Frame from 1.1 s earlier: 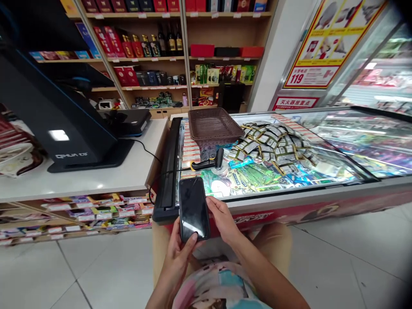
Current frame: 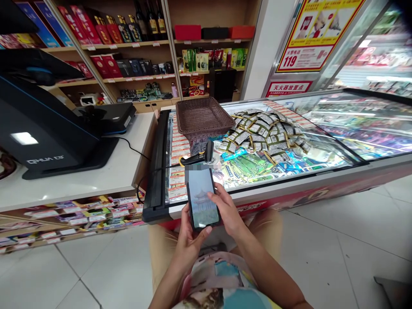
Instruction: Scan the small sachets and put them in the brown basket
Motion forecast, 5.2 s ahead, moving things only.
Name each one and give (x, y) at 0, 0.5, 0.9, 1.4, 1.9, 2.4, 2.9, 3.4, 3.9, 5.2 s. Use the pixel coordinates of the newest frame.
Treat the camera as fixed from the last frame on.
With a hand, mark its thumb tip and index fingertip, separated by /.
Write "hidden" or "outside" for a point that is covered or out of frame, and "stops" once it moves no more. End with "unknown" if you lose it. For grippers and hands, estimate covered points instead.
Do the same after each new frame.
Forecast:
black smartphone: (203, 197) (202, 196) (204, 197) (205, 197) (206, 197) (206, 198) (206, 199) (205, 200) (205, 200) (193, 202)
left hand: (210, 224)/(194, 200) (210, 224)/(194, 202) (210, 225)/(195, 202) (213, 225)/(193, 198) (215, 226)/(194, 198) (215, 226)/(194, 199) (215, 228)/(194, 201) (216, 229)/(193, 201) (215, 230)/(192, 201) (201, 232)/(180, 206)
right hand: (208, 192)/(207, 188) (201, 203)/(205, 186) (205, 202)/(207, 186) (210, 204)/(209, 185) (214, 202)/(210, 185) (216, 209)/(209, 185) (217, 212)/(208, 188) (216, 213)/(208, 188) (218, 200)/(216, 176) (212, 200)/(204, 182)

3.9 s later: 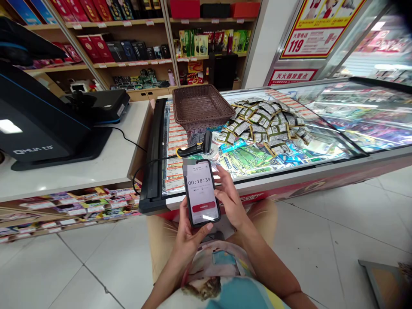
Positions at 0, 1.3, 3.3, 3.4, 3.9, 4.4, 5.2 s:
black smartphone: (202, 192) (189, 194) (113, 179) stops
left hand: (211, 221)/(189, 193) (198, 223)/(176, 198) unknown
right hand: (215, 192)/(213, 168) (209, 192)/(200, 174) (217, 140)/(215, 129) (222, 125)/(221, 115) (237, 117)/(240, 114) (236, 98)/(233, 105) (258, 74)/(249, 103)

